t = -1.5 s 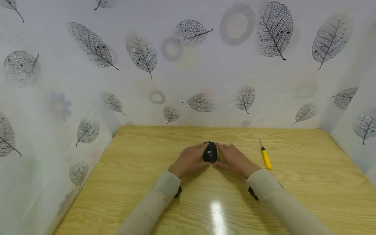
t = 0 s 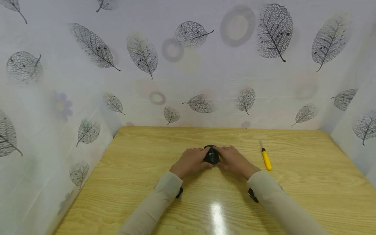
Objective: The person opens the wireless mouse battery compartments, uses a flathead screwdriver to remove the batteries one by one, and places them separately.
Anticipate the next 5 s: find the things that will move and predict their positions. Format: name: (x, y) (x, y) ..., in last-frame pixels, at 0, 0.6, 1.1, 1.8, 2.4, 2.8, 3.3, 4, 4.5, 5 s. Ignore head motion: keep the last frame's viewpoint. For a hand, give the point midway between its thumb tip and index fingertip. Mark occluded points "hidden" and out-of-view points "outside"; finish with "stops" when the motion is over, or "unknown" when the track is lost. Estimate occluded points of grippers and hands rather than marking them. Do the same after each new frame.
left hand: (211, 157) (212, 160) (212, 159) (212, 156) (211, 151) (211, 149) stops
right hand: (215, 156) (217, 157) (217, 158) (216, 154) (217, 152) (217, 151) (215, 151) (214, 147) stops

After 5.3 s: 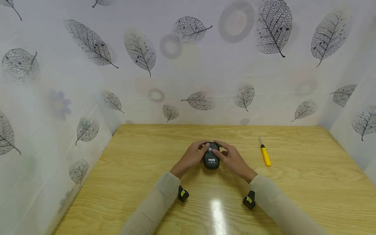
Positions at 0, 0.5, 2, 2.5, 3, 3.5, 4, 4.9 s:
black battery cover: hidden hidden hidden (212, 144) (211, 144) (211, 142) (213, 140) (221, 139)
left hand: (210, 143) (210, 144) (209, 145) (210, 150) (210, 151) (210, 152) (209, 154) (207, 154)
right hand: (213, 146) (212, 146) (211, 146) (212, 146) (211, 145) (212, 142) (214, 139) (223, 137)

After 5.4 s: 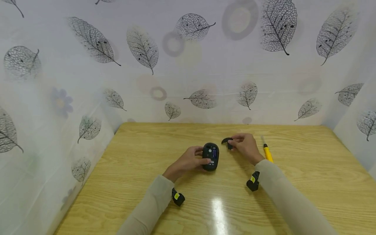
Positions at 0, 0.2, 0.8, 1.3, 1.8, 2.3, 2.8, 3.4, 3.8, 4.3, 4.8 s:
right hand: (230, 139) (230, 140) (232, 140) (231, 140) (232, 141) (231, 141) (234, 139) (246, 140) (256, 144) (266, 150) (268, 155)

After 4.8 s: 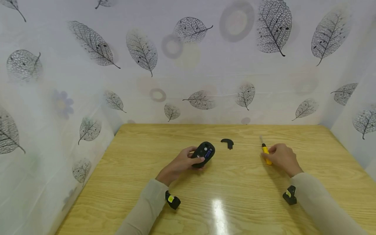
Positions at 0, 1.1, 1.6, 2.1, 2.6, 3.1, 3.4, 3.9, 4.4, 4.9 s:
yellow-handled flathead screwdriver: (266, 153) (265, 151) (263, 147) (261, 142) (255, 140) (250, 139) (245, 140) (238, 142) (234, 145) (230, 147)
right hand: (266, 154) (269, 157) (267, 152) (263, 145) (259, 142) (254, 140) (249, 141) (242, 144) (238, 146) (234, 148)

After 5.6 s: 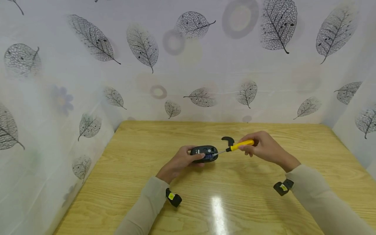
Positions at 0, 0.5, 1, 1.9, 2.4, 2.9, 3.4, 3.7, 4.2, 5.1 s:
yellow-handled flathead screwdriver: (237, 146) (239, 151) (239, 153) (238, 155) (237, 155) (235, 155) (237, 153) (239, 149) (244, 144) (254, 142)
right hand: (238, 147) (241, 154) (241, 155) (239, 157) (237, 158) (236, 158) (238, 154) (241, 151) (246, 148) (257, 149)

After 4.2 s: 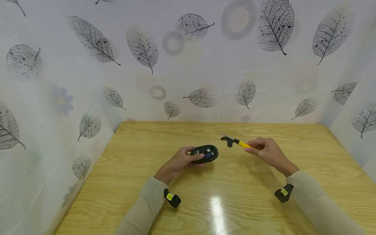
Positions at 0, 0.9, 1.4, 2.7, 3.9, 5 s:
yellow-handled flathead screwdriver: (243, 144) (253, 142) (261, 144) (268, 150) hidden (267, 149)
right hand: (245, 148) (256, 149) (261, 152) (268, 156) (253, 143) (218, 153)

